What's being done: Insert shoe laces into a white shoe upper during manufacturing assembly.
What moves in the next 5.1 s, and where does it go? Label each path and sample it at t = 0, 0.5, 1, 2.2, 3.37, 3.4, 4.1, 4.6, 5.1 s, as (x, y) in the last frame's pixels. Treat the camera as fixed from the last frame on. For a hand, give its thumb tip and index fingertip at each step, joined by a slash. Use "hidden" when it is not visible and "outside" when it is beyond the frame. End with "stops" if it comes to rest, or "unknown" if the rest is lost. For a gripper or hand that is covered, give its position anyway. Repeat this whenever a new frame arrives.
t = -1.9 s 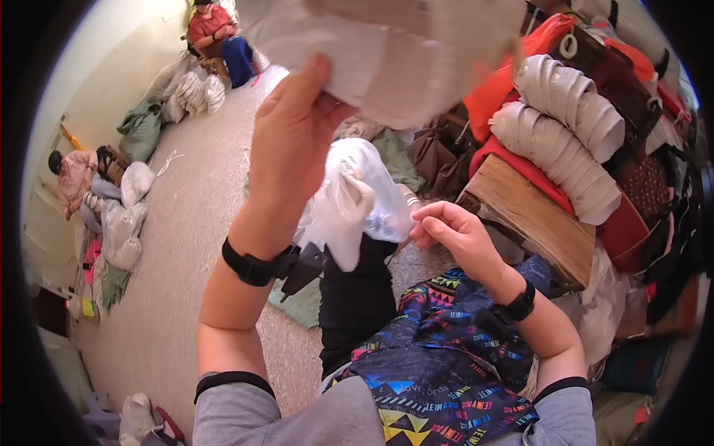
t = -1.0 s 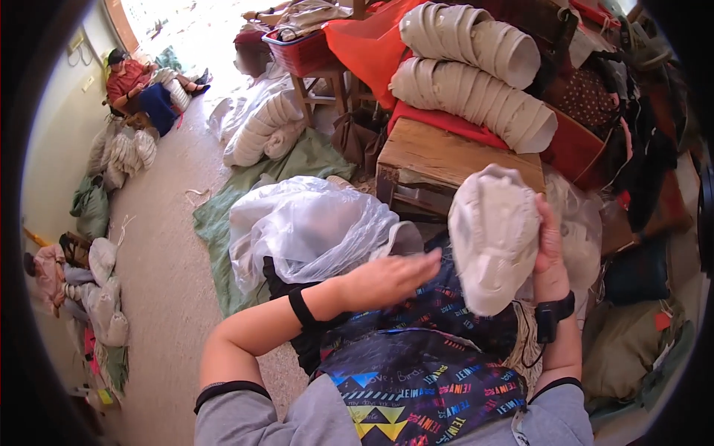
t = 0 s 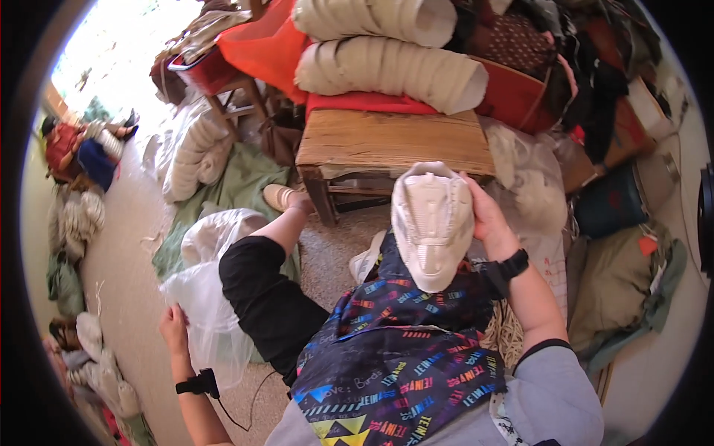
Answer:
stack of white shoe uppers: (432, 225) (417, 231) (406, 229) (427, 221) stops
translucent white plastic bag: (212, 292) (218, 255) stops
white flat shoelace: hidden hidden hidden (446, 263) (331, 308) (329, 308) (339, 307) (436, 247) (350, 227)
left hand: (177, 306)/(183, 313) (411, 215)/(388, 181) (390, 246)/(381, 209) (457, 289)/(472, 252) (314, 270)/(324, 279) (314, 271)/(324, 280) (318, 284)/(324, 290) (333, 270)/(336, 271) unknown
right hand: (462, 173)/(440, 176) (447, 182)/(427, 194) (452, 266)/(450, 269) (462, 279)/(459, 272) outside outside outside (520, 212)/(515, 210) (652, 276)/(665, 185)

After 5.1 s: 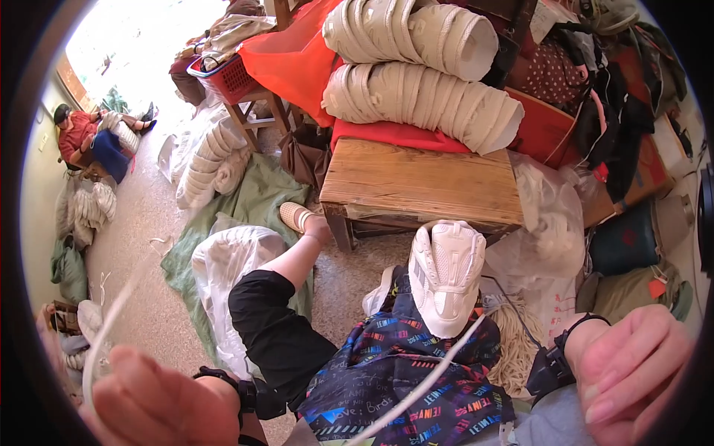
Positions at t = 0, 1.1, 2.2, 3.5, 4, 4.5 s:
white flat shoelace: (407, 401) (405, 411) (445, 347) (446, 295) (450, 295) (451, 291)

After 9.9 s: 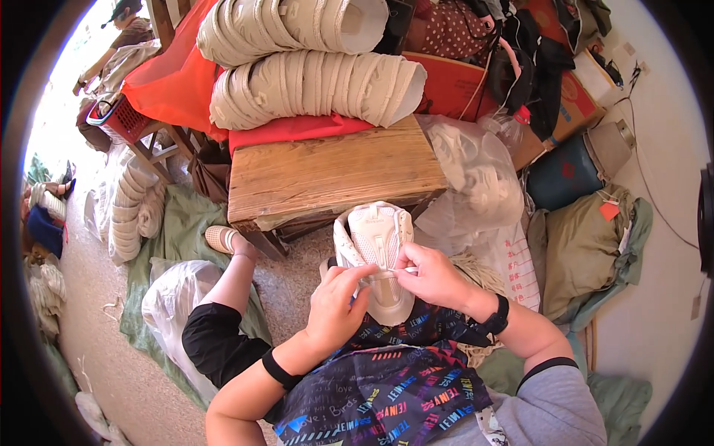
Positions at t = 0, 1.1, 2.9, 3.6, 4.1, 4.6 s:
white flat shoelace: (384, 274) (380, 267) (282, 311) (310, 317) (371, 270) (379, 272)
left hand: (364, 289)/(372, 269) (373, 270)/(372, 258) (140, 376)/(136, 372) (128, 401)/(127, 396) (277, 263)/(284, 262) (355, 272)/(355, 277)
right hand: (398, 272)/(402, 266) (386, 268)/(391, 263) (460, 246)/(456, 249) unknown

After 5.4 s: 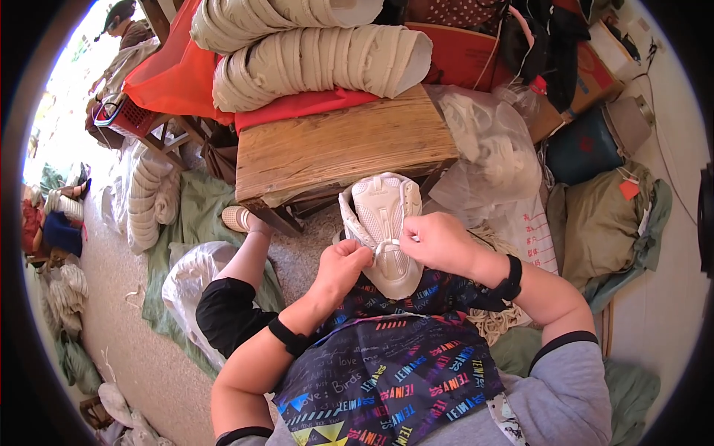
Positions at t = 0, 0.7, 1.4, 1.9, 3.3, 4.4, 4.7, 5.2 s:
white flat shoelace: (386, 244) (388, 243) (394, 244) (393, 238) (407, 239) (402, 238) (402, 242) (399, 236)
left hand: (369, 252)/(370, 260) (367, 254)/(368, 236) (373, 254)/(362, 246) (374, 234)/(367, 237) (392, 244)/(413, 198) (397, 238)/(414, 191) (395, 235)/(415, 195) (392, 222)/(390, 180)
right hand: (403, 239)/(413, 241) (414, 246)/(415, 237) (416, 244)/(405, 225) (416, 241)/(408, 223) (427, 251)/(421, 227) (417, 247)/(424, 232) (413, 252)/(418, 236) (410, 250)/(413, 234)

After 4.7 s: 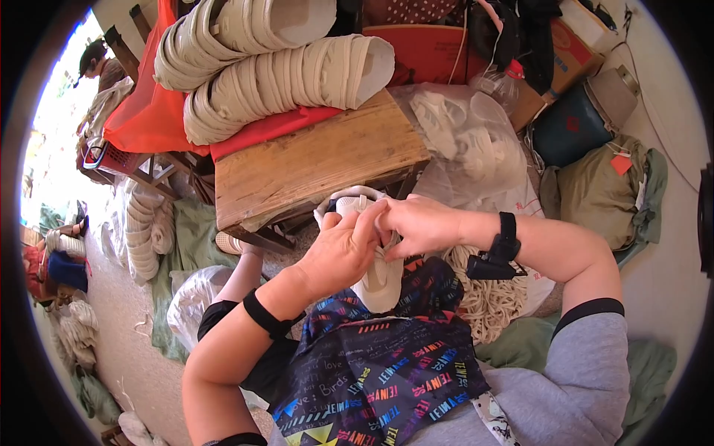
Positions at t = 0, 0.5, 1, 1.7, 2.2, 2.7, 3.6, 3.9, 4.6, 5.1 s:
stack of white shoe uppers: (370, 245) (368, 245) (366, 247) (367, 246) (368, 247) (370, 243) (365, 241) (363, 225) (350, 234) (350, 234)
white flat shoelace: (378, 252) (377, 246) (378, 251) (367, 243) (368, 241) (371, 223) (352, 217) (341, 191) (366, 165) (377, 170)
left hand: (371, 246)/(385, 205) (369, 232)/(363, 191) (381, 242)/(365, 212) (355, 231)/(344, 213) (354, 237)/(349, 234) (356, 230)/(353, 226) (336, 195)/(331, 191) (351, 228)/(330, 195) (366, 246)/(374, 276) (344, 245)/(368, 267)
right hand: (391, 261)/(396, 244) (388, 258)/(390, 242) (394, 259)/(396, 239) (377, 238)/(382, 230) (374, 230)/(377, 222) (358, 184)/(359, 188) (341, 174)/(334, 176) (309, 91)/(306, 97) (351, 11)/(348, 17) (367, 43)/(366, 47)

